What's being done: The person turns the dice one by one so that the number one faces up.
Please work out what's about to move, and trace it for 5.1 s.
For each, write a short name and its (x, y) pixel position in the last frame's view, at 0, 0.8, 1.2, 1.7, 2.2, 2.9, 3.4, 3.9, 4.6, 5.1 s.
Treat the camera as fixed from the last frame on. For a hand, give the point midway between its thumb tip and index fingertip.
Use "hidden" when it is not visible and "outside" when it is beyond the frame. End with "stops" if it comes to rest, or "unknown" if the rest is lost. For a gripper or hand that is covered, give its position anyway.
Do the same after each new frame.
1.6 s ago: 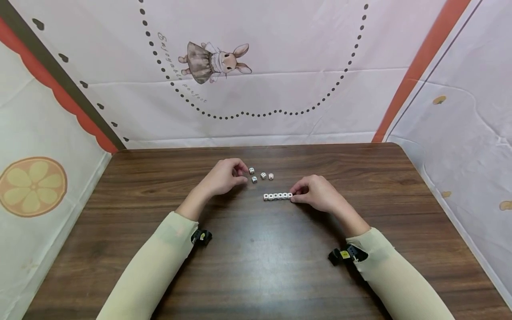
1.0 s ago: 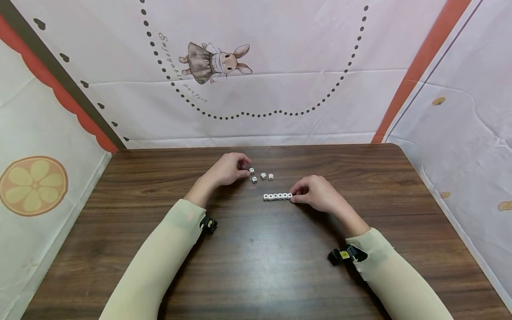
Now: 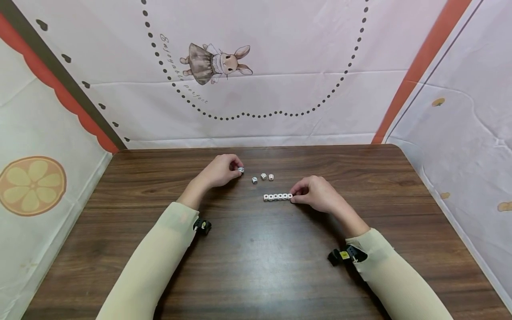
small white die: (241, 170) (233, 176) stops
left hand: (238, 171) (228, 177) (228, 179) (229, 178) (228, 176) (226, 179) (229, 178) (228, 176) stops

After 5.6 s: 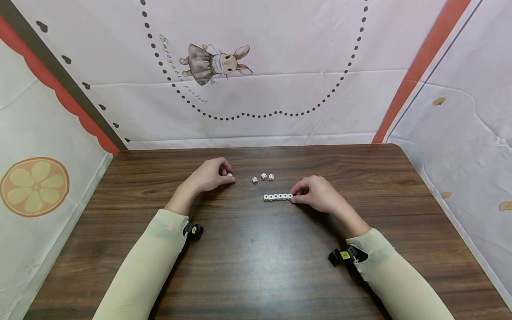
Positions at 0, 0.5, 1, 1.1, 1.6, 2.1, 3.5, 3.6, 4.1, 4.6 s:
small white die: (230, 175) (229, 176) (229, 174) (230, 174) (232, 175) (232, 177) (231, 178) (233, 179) (239, 188) (252, 195)
left hand: (229, 176) (227, 177) (226, 176) (227, 176) (228, 177) (227, 178) (227, 180) (229, 181) (235, 189) (248, 197)

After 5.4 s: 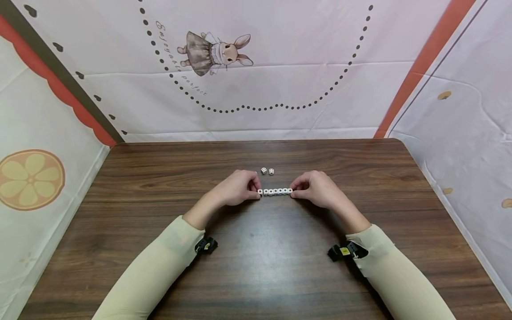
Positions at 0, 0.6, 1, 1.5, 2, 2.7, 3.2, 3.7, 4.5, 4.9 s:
small white die: (254, 174) (254, 174) (254, 174) (254, 174) (254, 174) (252, 174) (241, 172) (236, 174) stops
left hand: (256, 194) (257, 194) (256, 194) (247, 178) (251, 174) (251, 176) (239, 174) (232, 175) stops

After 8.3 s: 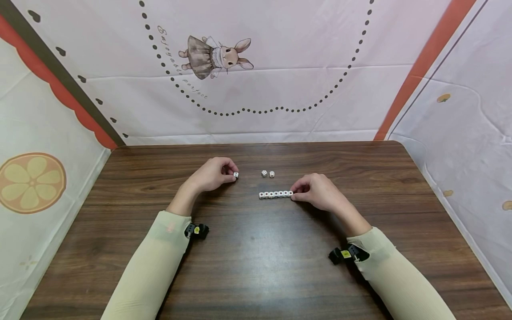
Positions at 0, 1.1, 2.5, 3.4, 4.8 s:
small white die: (236, 174) (235, 173) (237, 174) (237, 175) (250, 188)
left hand: (233, 176) (234, 176) (234, 176) (233, 176) (246, 190)

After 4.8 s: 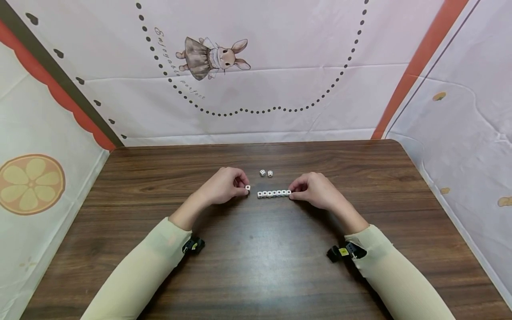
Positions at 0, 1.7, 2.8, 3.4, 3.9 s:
left hand: (244, 190) (251, 197) (250, 180) (255, 171) (260, 172)

